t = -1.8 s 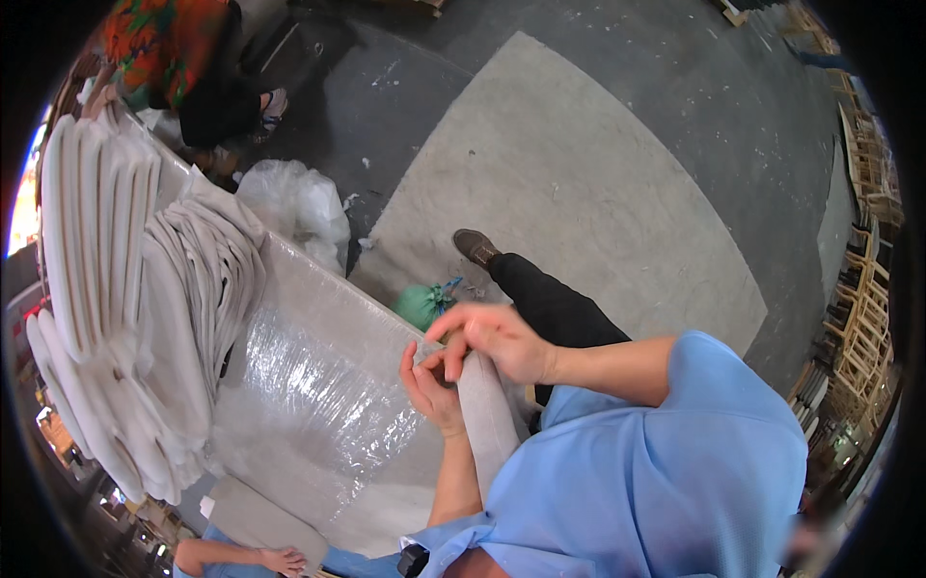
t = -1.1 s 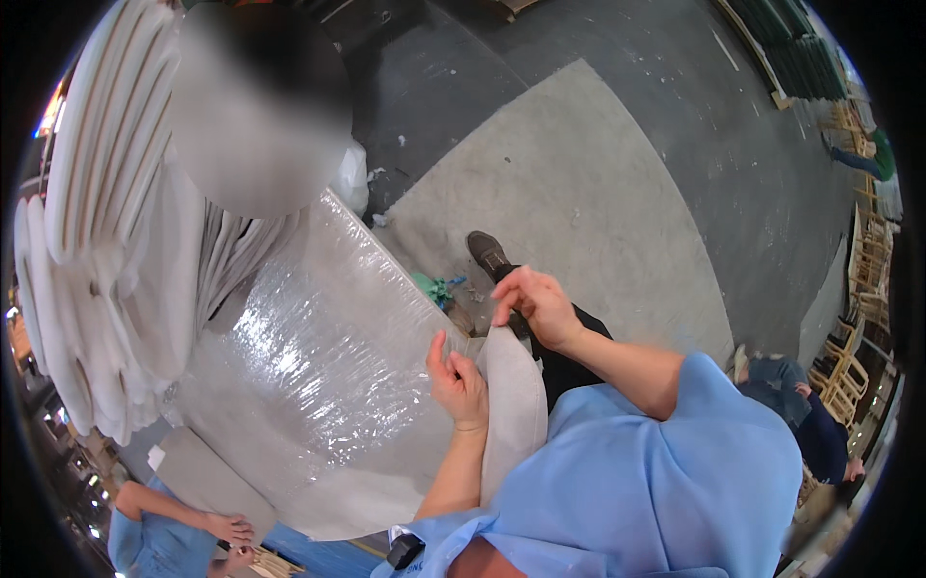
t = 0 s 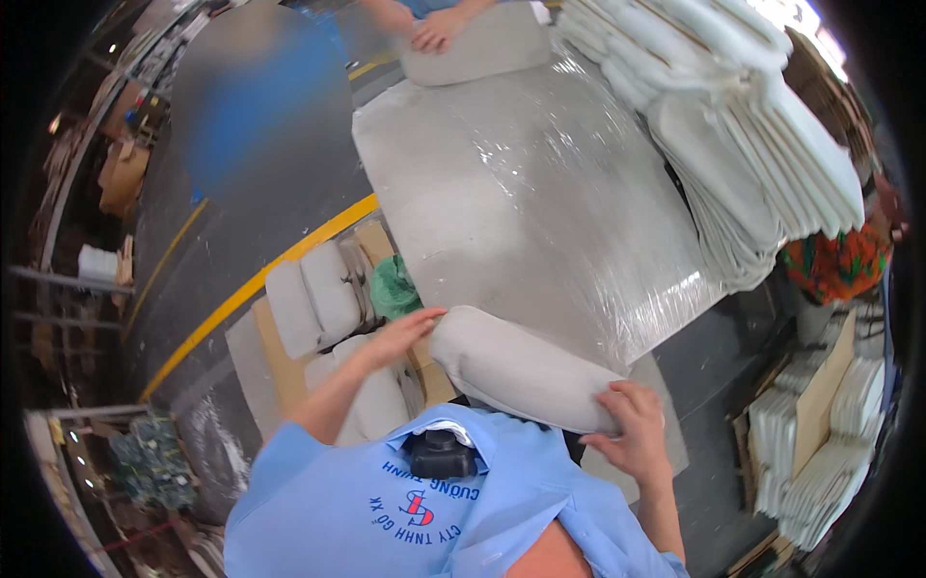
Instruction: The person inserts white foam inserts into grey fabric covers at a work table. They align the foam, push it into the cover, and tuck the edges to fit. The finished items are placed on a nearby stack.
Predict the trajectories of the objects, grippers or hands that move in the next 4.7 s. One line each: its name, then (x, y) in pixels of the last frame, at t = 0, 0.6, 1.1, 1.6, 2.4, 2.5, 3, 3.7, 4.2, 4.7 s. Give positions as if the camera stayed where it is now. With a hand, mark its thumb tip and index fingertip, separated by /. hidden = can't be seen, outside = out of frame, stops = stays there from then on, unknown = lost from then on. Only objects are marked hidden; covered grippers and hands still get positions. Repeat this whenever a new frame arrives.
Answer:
grey fabric-covered foam cushion: (527, 370) (591, 298) (541, 338) (544, 343) (571, 370) (572, 374) (570, 383) (556, 384) (546, 386) (541, 419)
left hand: (435, 321)/(446, 314) (546, 298)/(546, 286) (559, 330)/(554, 340) (536, 331)/(528, 337) (633, 409)/(622, 404) (621, 415)/(613, 409) (608, 407)/(607, 393) (602, 412)/(598, 406) (604, 392)/(595, 391) (602, 417)/(596, 410)
right hand: (589, 435)/(608, 398) (614, 377)/(644, 341) (597, 374)/(634, 351) (600, 410)/(593, 400) (578, 393)/(577, 386) (581, 400)/(577, 394) (598, 408)/(587, 405) (588, 404)/(583, 396) (594, 396)/(584, 392) (586, 416)/(585, 408)

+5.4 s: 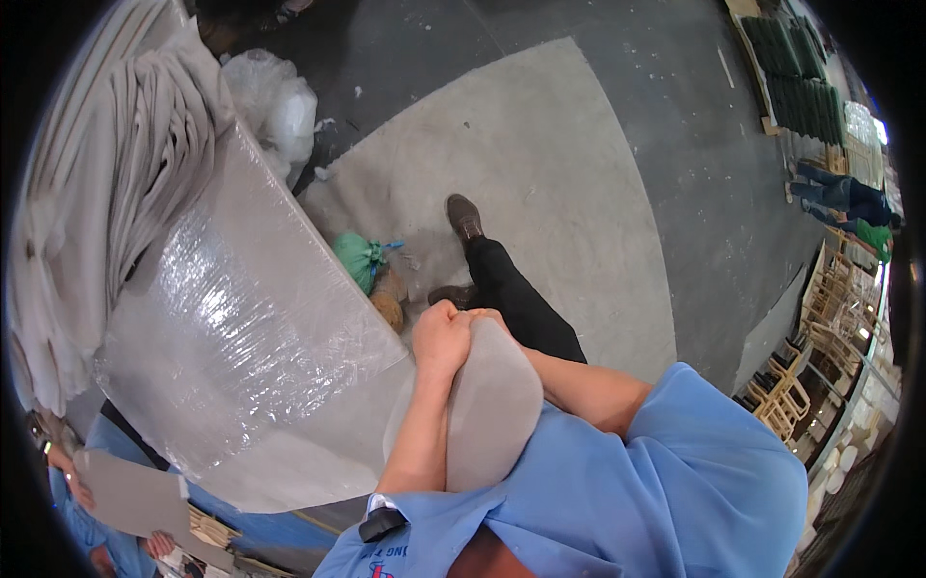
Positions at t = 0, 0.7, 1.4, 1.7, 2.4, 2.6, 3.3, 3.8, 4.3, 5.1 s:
grey fabric-covered foam cushion: (489, 405) (459, 419) (469, 406) (462, 404) (417, 422) (428, 412) (448, 407) (435, 417) (436, 417) (325, 523)
left hand: (462, 314)/(455, 326) (436, 314)/(433, 326) (397, 271)/(389, 248) (387, 284)/(384, 264) (353, 434)/(355, 430) (352, 435)/(354, 430) (383, 438)/(398, 436) (386, 450)/(395, 455) (387, 451)/(398, 451) (332, 561)/(315, 534)
right hand: (459, 320)/(459, 328) (521, 326)/(480, 332) (464, 288)/(446, 324) (450, 285)/(445, 320) (331, 357)/(348, 364) (384, 389)/(379, 341) (376, 352)/(383, 330) (371, 357)/(371, 343) (365, 356)/(364, 345) (342, 526)/(288, 505)

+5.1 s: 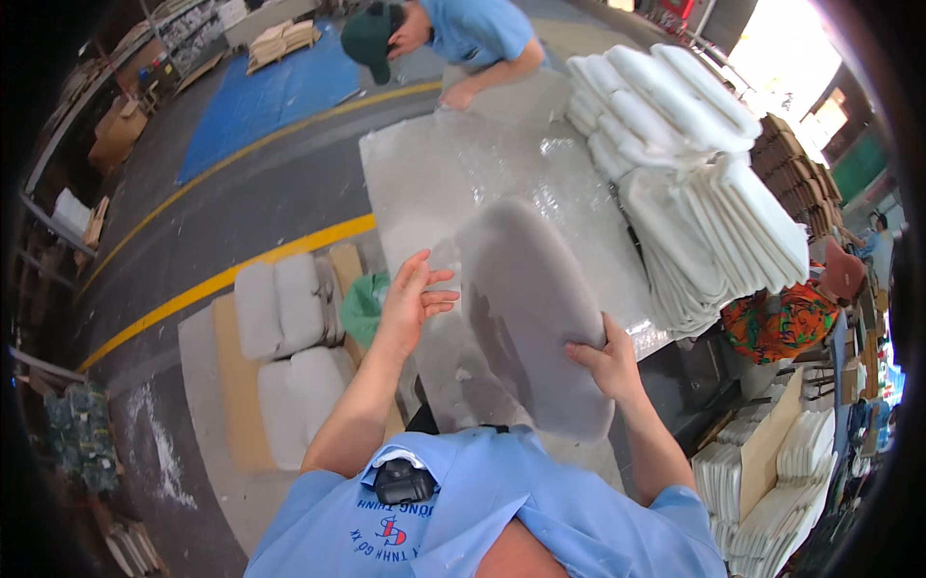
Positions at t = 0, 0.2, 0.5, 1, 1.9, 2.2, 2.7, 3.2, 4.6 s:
grey fabric-covered foam cushion: (532, 318) (565, 282) (515, 363) (496, 395) (485, 407) (487, 396) (492, 393) (488, 404) (482, 404)
left hand: (420, 261)/(430, 255) (496, 281)/(493, 283) (486, 326)/(466, 333) (480, 351)/(470, 348) (476, 343)/(465, 350) (473, 332)/(464, 329) (420, 405)/(388, 376) (414, 396)/(383, 387) (432, 397)/(387, 376)
right hand: (569, 349)/(578, 314) (582, 337)/(597, 309) (509, 418)/(506, 408) (521, 351)/(521, 330) (519, 346)/(524, 345) (516, 341)/(522, 335) (560, 399)/(576, 389) (551, 383)/(568, 392) (567, 390)/(569, 393)

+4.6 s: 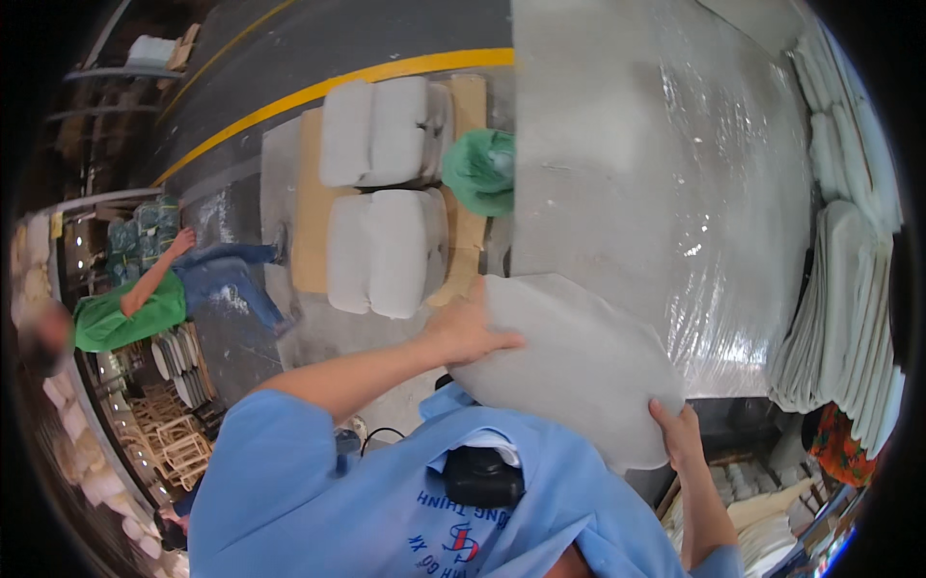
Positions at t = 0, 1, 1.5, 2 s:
grey fabric-covered foam cushion: (567, 367) (580, 358) (590, 353) (595, 333)
left hand: (517, 340)/(476, 280) (501, 250)/(501, 250) (481, 236)/(508, 250) (493, 248)/(507, 264)
right hand: (655, 401)/(655, 393) (716, 374)/(686, 365) (723, 395)/(691, 367) (710, 368)/(700, 350)

